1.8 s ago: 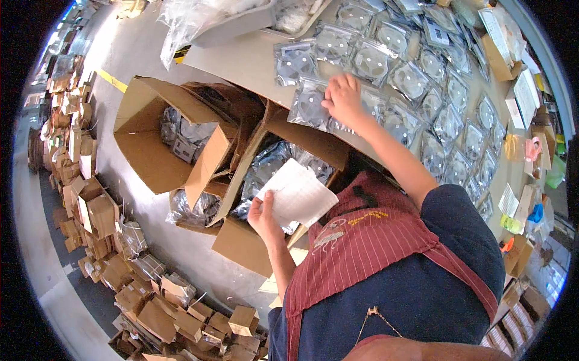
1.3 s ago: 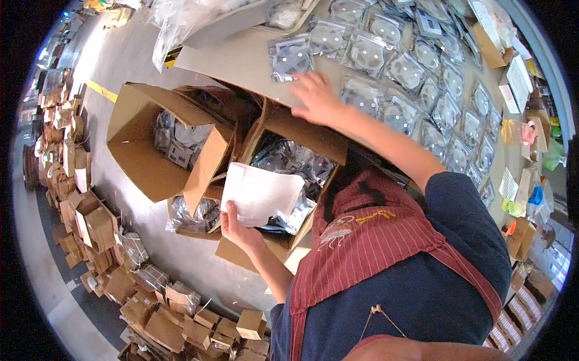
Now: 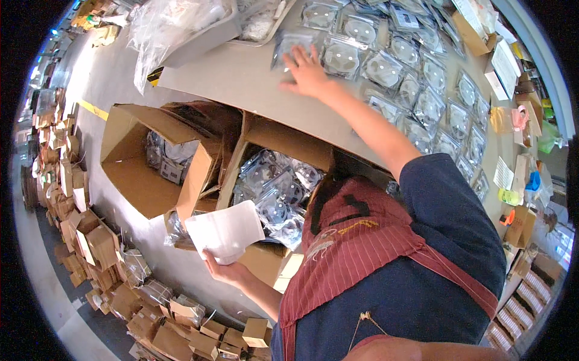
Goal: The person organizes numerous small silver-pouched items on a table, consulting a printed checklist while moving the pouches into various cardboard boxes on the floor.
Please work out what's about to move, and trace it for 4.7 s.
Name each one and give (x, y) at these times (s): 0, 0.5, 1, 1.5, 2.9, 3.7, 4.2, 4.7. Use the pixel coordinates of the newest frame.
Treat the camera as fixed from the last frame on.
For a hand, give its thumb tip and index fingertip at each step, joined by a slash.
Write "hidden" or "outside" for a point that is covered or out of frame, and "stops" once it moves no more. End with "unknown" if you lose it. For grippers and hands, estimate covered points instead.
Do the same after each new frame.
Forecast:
white sticker sheet: (226, 232) (236, 252) (263, 292) (254, 247) (239, 236) (242, 234) (244, 240) (246, 232)
silver pouch: (297, 50) (276, 221) (260, 228) hidden hidden hidden hidden hidden
left hand: (203, 252)/(203, 241) (216, 275)/(217, 267) (252, 313)/(251, 306) (237, 271)/(239, 262) (220, 258)/(219, 248) (224, 261)/(220, 251) (232, 270)/(230, 260) (228, 259)/(226, 251)
right hand: (284, 87)/(285, 58) (303, 229)/(295, 235) (282, 238)/(269, 245) (312, 185)/(301, 172) (309, 162)/(301, 154) (301, 173)/(277, 165) (318, 98)/(307, 86) (352, 39)/(353, 28)

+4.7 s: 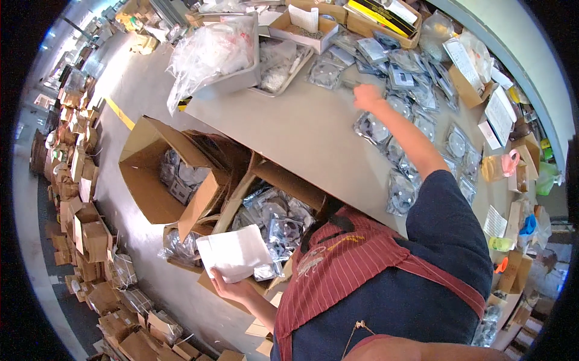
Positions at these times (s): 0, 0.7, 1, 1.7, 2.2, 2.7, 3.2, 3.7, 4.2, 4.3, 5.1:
white sticker sheet: (234, 253) (241, 277) (239, 260) (249, 275) (234, 266) (238, 261) (238, 235) (256, 221) (265, 226) (255, 235) (221, 272)
silver pouch: (325, 74) (310, 88) (267, 205) hidden hidden hidden hidden hidden hidden hidden hidden
silver pouch: (360, 88) (311, 88) (269, 205) hidden hidden hidden hidden hidden hidden hidden hidden
silver pouch: (372, 128) (372, 128) (372, 128) (372, 128) (372, 128) (372, 128) (372, 128) (341, 156) hidden hidden hidden
silver pouch: (415, 160) (415, 160) (415, 160) (415, 160) (415, 160) (415, 160) (415, 160) (415, 160) (422, 151) (429, 144) hidden
left hand: (213, 271)/(213, 265) (224, 295)/(224, 289) (222, 279)/(220, 274) (231, 290)/(231, 285) (221, 280)/(224, 276) (217, 274)/(220, 270) (219, 246)/(222, 241) (232, 234)/(233, 227) (239, 244)/(238, 235) (232, 253)/(232, 243) (210, 296)/(208, 287)
right hand: (354, 97)/(357, 87) (329, 99)/(319, 83) (290, 204)/(277, 191) (280, 179)/(277, 171) (300, 232)/(283, 234) (284, 218)/(278, 209) (350, 147)/(356, 132) (360, 171)/(351, 151) (419, 162)/(428, 140) (419, 164)/(428, 141) (390, 225)/(398, 189)

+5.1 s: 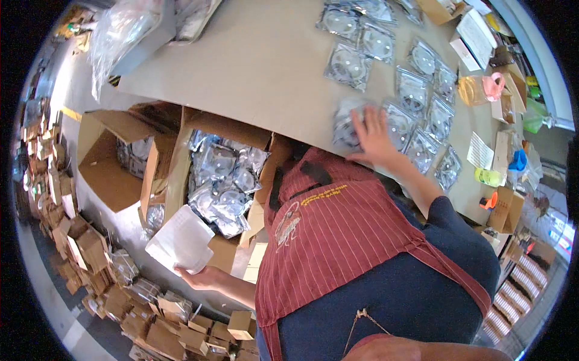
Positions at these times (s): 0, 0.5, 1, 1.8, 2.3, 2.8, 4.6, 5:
white sticker sheet: (181, 241) (177, 204) (186, 230) (178, 225) (177, 159) (206, 118) (208, 276) (208, 273)
silver pouch: (348, 66) (336, 60) (266, 132) hidden hidden hidden hidden hidden
silver pouch: (396, 126) (396, 126) (396, 126) (396, 126) (368, 148) hidden hidden hidden
silver pouch: (421, 152) (421, 152) (421, 152) (421, 152) (421, 152) (397, 157) hidden hidden
left hand: (175, 270)/(174, 260) (163, 235)/(164, 222) (174, 260)/(171, 250) (170, 251)/(171, 243) (160, 176)/(163, 167) (180, 131)/(184, 124) (208, 305)/(206, 296) (209, 297)/(208, 290)
right hand: (350, 156)/(352, 112) (346, 81)/(336, 55) (288, 141)/(264, 136) (322, 145)/(310, 133) (358, 170)/(351, 145) (380, 184)/(382, 157) (261, 190)/(257, 180) (298, 155)/(300, 154)

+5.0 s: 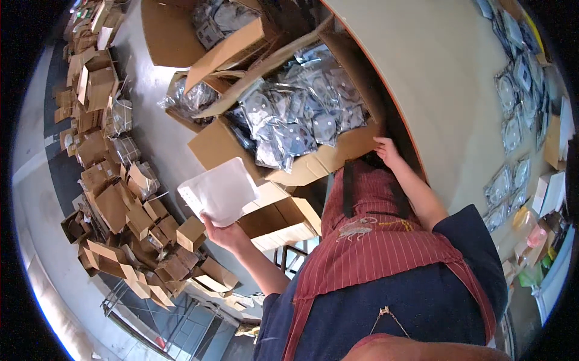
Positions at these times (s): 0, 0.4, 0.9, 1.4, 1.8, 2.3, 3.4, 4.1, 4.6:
white sticker sheet: (219, 191) (196, 175) (215, 52) (269, 14) (305, 8) (309, 28) (171, 117) (180, 178) (210, 130)
silver pouch: hidden hidden (501, 186) (502, 208) (517, 206) (524, 195) (470, 142) hidden hidden
silver pouch: (493, 220) (493, 220) (493, 220) (490, 225) (517, 206) (524, 195) (468, 140) hidden hidden
silver pouch: (523, 175) (523, 175) (523, 175) (523, 175) (523, 175) (523, 175) (477, 146) hidden hidden
silver pouch: (517, 199) (517, 199) (517, 199) (517, 199) (517, 199) (515, 186) (466, 139) hidden hidden
silver pouch: (512, 133) (512, 133) (512, 133) (512, 133) (512, 133) (512, 133) (512, 133) (514, 123) (501, 124)
left hand: (204, 218)/(206, 208) (177, 203)/(176, 190) (179, 71)/(186, 65) (238, 22)/(238, 18) (264, 11)/(261, 0) (267, 30)/(270, 28) (146, 168)/(147, 148) (179, 207)/(165, 206) (180, 165)/(186, 150)
right hand: (375, 141)/(374, 140) (361, 135)/(355, 135) (484, 159)/(497, 164) (487, 197)/(505, 215) (504, 199)/(518, 214) (511, 188)/(526, 202) (463, 181)/(473, 139) (485, 118)/(503, 112) (496, 119)/(512, 132)

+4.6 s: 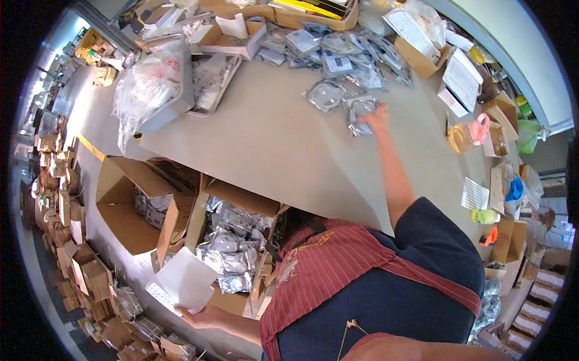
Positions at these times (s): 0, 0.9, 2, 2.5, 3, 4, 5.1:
white sticker sheet: (183, 282) (199, 330) (223, 326) (193, 287) (209, 206) (223, 170) (193, 183)
silver pouch: (362, 116) (260, 189) hidden hidden hidden hidden hidden
silver pouch: (326, 95) (259, 191) hidden hidden hidden hidden hidden
left hand: (177, 307)/(177, 299) (205, 354)/(202, 349) (222, 346)/(224, 343) (186, 305)/(188, 298) (189, 224)/(193, 218) (195, 177)/(197, 171) (175, 201)/(179, 193)
right hand: (358, 116)/(381, 105) (270, 183)/(265, 161) (224, 241)/(210, 242) (221, 218)/(214, 215) (344, 69)/(351, 55) (338, 149)/(334, 130) (268, 111)/(265, 91)

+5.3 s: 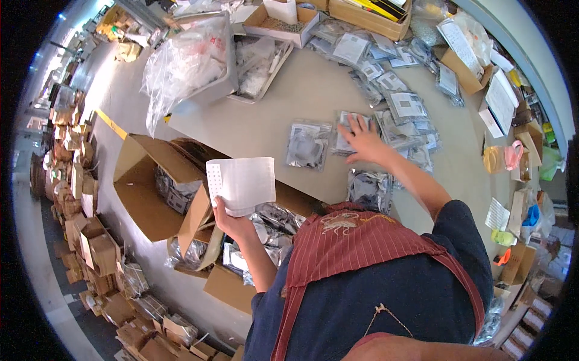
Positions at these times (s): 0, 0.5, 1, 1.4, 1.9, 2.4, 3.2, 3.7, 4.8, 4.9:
white sticker sheet: (241, 184) (260, 160) (344, 157) (285, 134) (309, 147) (283, 132) (333, 151) (321, 130) (365, 144) (363, 154)
silver pouch: (308, 145) (308, 145) (305, 141) (251, 142) stops
silver pouch: (355, 134) (345, 146) (320, 132) (302, 123) (290, 118) stops
silver pouch: (369, 190) (369, 190) (364, 187) (332, 148) (335, 127) stops
silver pouch: hidden hidden hidden hidden (402, 147) (372, 157) (396, 175) stops
silver pouch: hidden hidden hidden hidden hidden (364, 181) (379, 185) (400, 204) stops
silver pouch: hidden hidden (416, 173) (416, 173) (416, 173) (416, 173) (416, 173) (416, 173) (440, 169) (442, 168)
left hand: (215, 199)/(220, 189) (240, 172)/(250, 158) (322, 143)/(333, 138) (269, 124)/(280, 114) (305, 141)/(313, 130) (269, 129)/(284, 117) (330, 141)/(347, 137) (324, 123)/(338, 117) (355, 131)/(373, 129) (356, 135)/(370, 135)
right hand: (352, 151)/(342, 123) (359, 139)/(356, 125) (365, 207)/(358, 183) (328, 170)/(318, 145) (394, 147)/(394, 135) (361, 171)/(355, 151) (375, 204)/(383, 176) (414, 168)/(427, 145) (433, 184)/(431, 169) (438, 181)/(441, 169)

